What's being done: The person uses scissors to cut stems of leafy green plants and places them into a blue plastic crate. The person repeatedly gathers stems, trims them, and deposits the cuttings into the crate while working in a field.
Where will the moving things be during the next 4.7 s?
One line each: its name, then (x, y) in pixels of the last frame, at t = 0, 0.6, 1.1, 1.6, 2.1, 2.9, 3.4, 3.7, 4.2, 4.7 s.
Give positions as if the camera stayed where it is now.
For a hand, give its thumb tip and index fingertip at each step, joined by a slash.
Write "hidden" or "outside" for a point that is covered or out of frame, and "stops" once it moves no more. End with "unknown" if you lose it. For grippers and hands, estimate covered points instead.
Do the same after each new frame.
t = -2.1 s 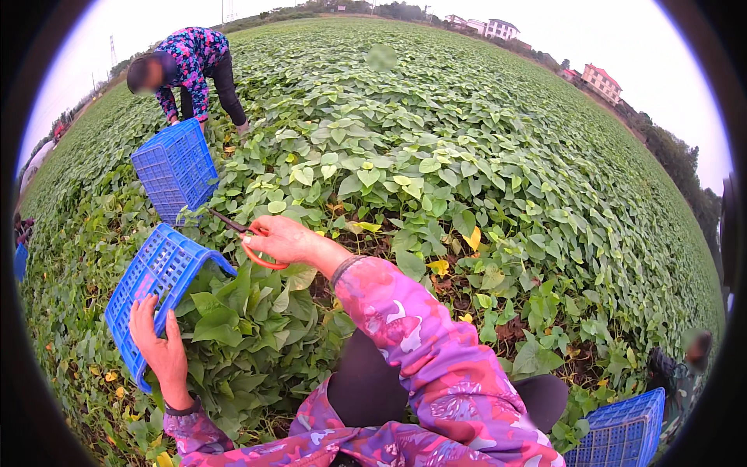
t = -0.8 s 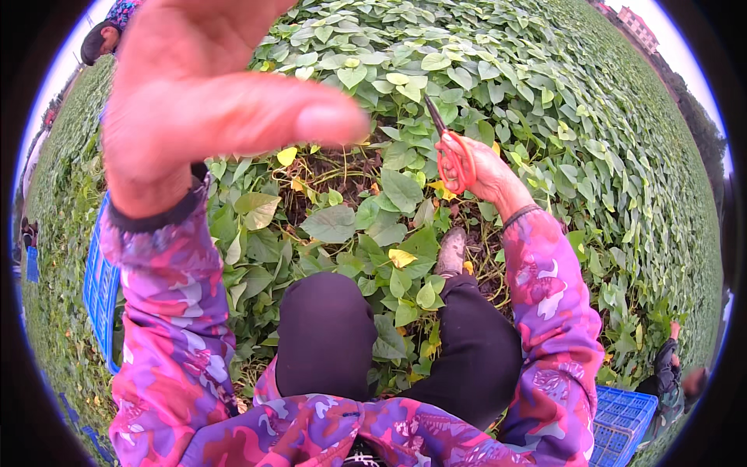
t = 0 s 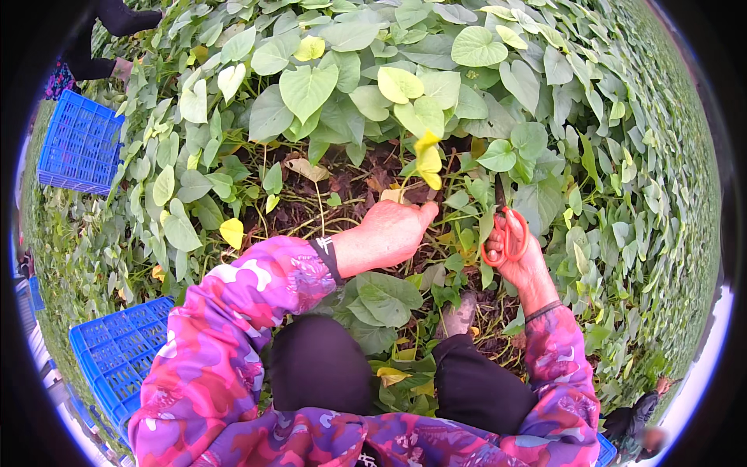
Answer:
orange-handled scissors: (507, 222) (433, 237) (420, 229) (522, 174) (373, 234) (368, 175) (357, 163) (351, 166) (356, 147) (348, 136)
bunch of leafy stems: hidden hidden (345, 138) (218, 117) (288, 135) (252, 117) (253, 104) (247, 103) (246, 98) (255, 104)
left hand: (414, 227)/(424, 212) (380, 183)/(385, 173) (374, 169)/(372, 166) (220, 105)/(221, 93) (335, 148)/(344, 138) (299, 119)/(301, 117) (299, 115)/(300, 110) (296, 123)/(301, 116) (288, 104)/(298, 92) (294, 119)/(290, 117)
right hand: (513, 211)/(499, 220) (441, 214)/(414, 235) (419, 208)/(399, 222) (514, 176)/(491, 159) (354, 222)/(357, 230) (358, 156)/(351, 176) (353, 143)/(341, 164) (346, 146)/(340, 163) (348, 125)/(341, 151) (332, 125)/(334, 138)

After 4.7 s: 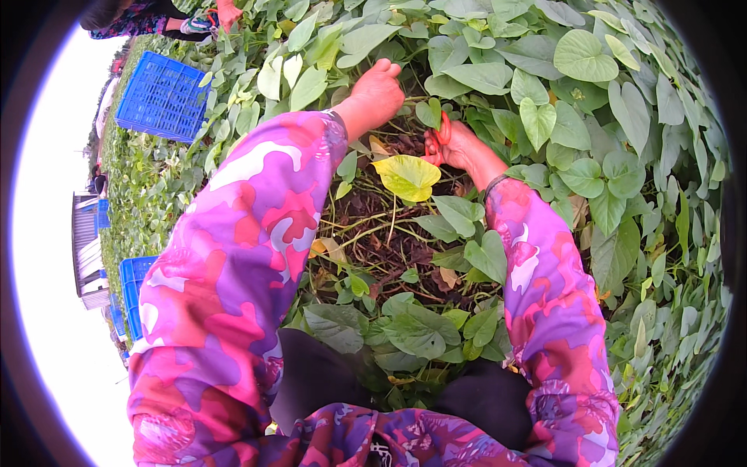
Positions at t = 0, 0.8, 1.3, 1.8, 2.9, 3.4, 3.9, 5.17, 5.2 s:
orange-handled scissors: (440, 132) (457, 147) (441, 156) (402, 143) (461, 143) (405, 179) (402, 136) (377, 119) (382, 118)
bunch of leafy stems: (344, 84) (319, 101) (269, 135) (280, 178) (289, 232) (295, 228) (303, 85) (269, 106) (262, 109)
left hand: (384, 104)/(381, 102) (343, 99)/(358, 76) (281, 126)/(297, 95) (296, 178)/(312, 141) (284, 220)/(282, 165) (333, 231)/(330, 209) (339, 92)/(342, 86) (295, 98)/(287, 91) (288, 99)/(278, 92)
right hand: (424, 118)/(425, 131) (454, 125)/(434, 146) (432, 129)/(411, 154) (385, 134)/(393, 151) (428, 151)/(446, 129) (380, 196)/(380, 170) (381, 126)/(387, 139) (368, 100)/(365, 118) (370, 100)/(369, 117)

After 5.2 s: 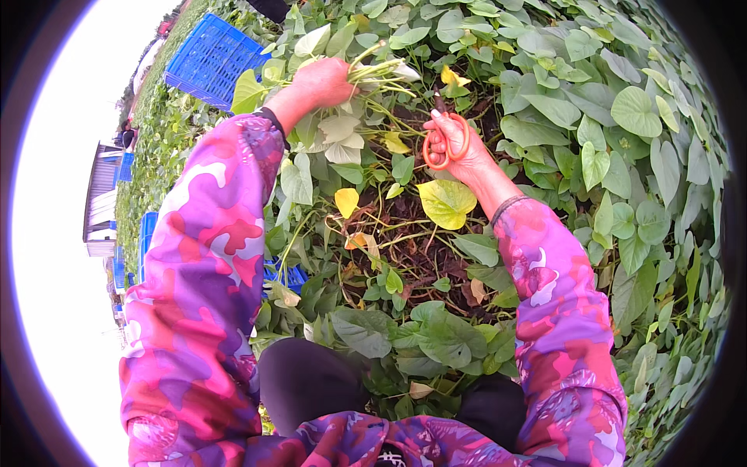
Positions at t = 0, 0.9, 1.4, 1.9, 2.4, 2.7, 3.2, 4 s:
orange-handled scissors: (444, 128) (402, 193) (378, 242) (447, 214) (448, 184) (445, 171) (379, 249) (383, 202)
bunch of leafy stems: (327, 93) (196, 144) (348, 123) (353, 125) (343, 138) (275, 214) (288, 209) (246, 187)
left hand: (355, 90)/(345, 81) (224, 117)/(229, 93) (399, 150)/(419, 134) (389, 147)/(392, 141) (381, 169)/(384, 164) (309, 229)/(313, 224) (320, 226)/(332, 212) (276, 191)/(285, 176)
right hand: (437, 109)/(430, 125) (383, 186)/(398, 197) (375, 241)/(385, 238) (437, 194)/(434, 211) (441, 175)/(445, 189) (434, 163)/(429, 181) (369, 242)/(378, 237) (362, 181)/(374, 202)

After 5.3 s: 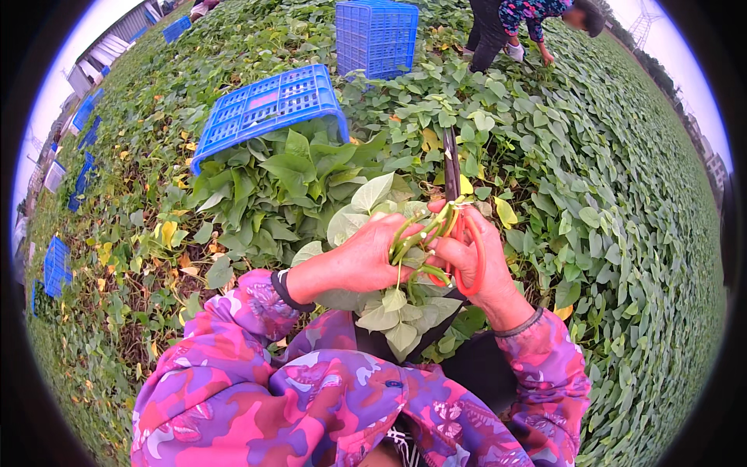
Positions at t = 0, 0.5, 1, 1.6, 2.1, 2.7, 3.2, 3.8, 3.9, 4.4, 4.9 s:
orange-handled scissors: (456, 219) (355, 170) (309, 203) (336, 220) (554, 248) (605, 310) (568, 307) (502, 296) (513, 296) (573, 297) (515, 278)
bunch of leafy stems: (385, 257) (265, 208) (306, 165) (317, 170) hidden hidden hidden hidden hidden hidden hidden
left hand: (411, 274)/(424, 245) (304, 207)/(301, 178) (297, 165)/(297, 151) (315, 129)/(304, 118) (313, 113)/(307, 95) (337, 163)/(335, 128) (533, 288)/(544, 288) (511, 282)/(515, 278) (545, 283)/(546, 280) (507, 235)/(530, 229) (548, 263)/(547, 260)
right hand: (436, 240)/(433, 206) (346, 177)/(351, 149) (310, 218)/(311, 198) (349, 224)/(345, 212) (551, 250)/(558, 230) (599, 303)/(605, 305) (571, 297)/(569, 301) (499, 297)/(503, 294) (499, 297)/(504, 293) (567, 298)/(575, 291) (515, 281)/(519, 276)

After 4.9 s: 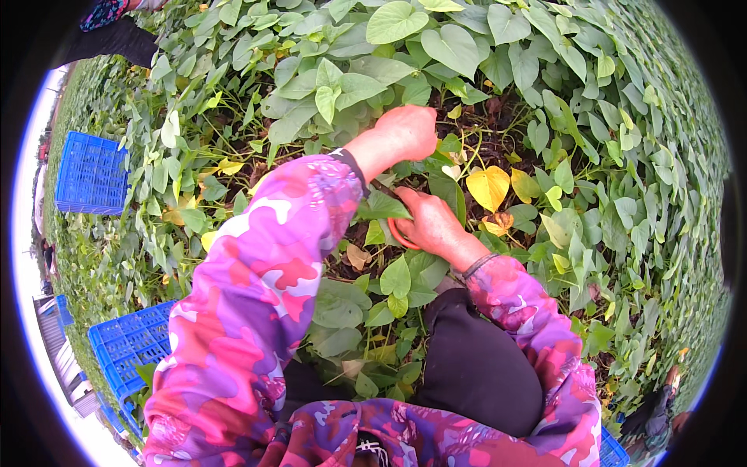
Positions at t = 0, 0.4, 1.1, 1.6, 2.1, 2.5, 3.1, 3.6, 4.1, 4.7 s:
orange-handled scissors: (398, 210) (450, 195) (446, 164) (375, 177) (374, 207) (381, 186) (338, 206) (369, 176) (448, 124) (336, 114)
bunch of leafy stems: hidden (349, 120) (359, 132) (245, 143) (292, 117) (261, 132) (203, 215) (205, 219) (268, 81) (234, 119)
left hand: (422, 138)/(418, 130) (380, 150)/(375, 145) (370, 164)/(365, 156) (263, 138)/(270, 120) (315, 124)/(312, 110) (280, 136)/(273, 119) (210, 221)/(209, 191) (221, 217)/(231, 189) (274, 77)/(282, 62) (237, 106)/(237, 100)
right hand: (400, 217)/(402, 200) (445, 206)/(446, 188) (431, 156)/(430, 158) (366, 180)/(378, 176) (364, 205)/(369, 204) (395, 181)/(373, 186) (327, 200)/(333, 209) (357, 177)/(361, 169) (442, 113)/(439, 116) (326, 94)/(328, 115)

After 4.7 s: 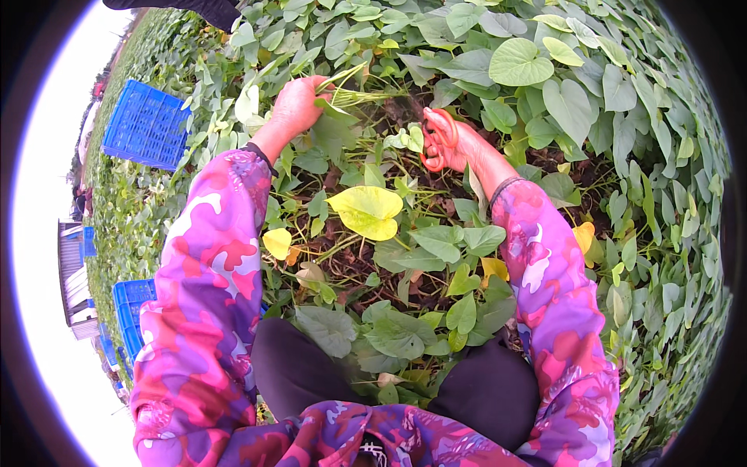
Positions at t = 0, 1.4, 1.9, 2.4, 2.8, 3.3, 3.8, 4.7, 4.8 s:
orange-handled scissors: (431, 130) (429, 121) (442, 167) (450, 214) (447, 225) (431, 241) (334, 253) (254, 234) (253, 230)
bunch of leafy stems: (321, 107) (302, 129) (361, 249) (378, 280) (187, 197) (249, 204) (231, 174) (185, 239) (184, 242)
left hand: (326, 95)/(327, 88) (311, 125)/(312, 119) (374, 259)/(383, 242) (409, 283)/(408, 244) (211, 186)/(205, 184) (271, 217)/(277, 200) (238, 174)/(230, 168) (189, 238)/(190, 225) (189, 242)/(190, 231)
right hand: (425, 107)/(421, 128) (419, 119)/(417, 110) (413, 178)/(429, 153) (425, 247)/(436, 188) (434, 243)/(438, 209) (422, 263)/(421, 228) (334, 272)/(326, 237) (236, 222)/(250, 240) (233, 216)/(249, 234)

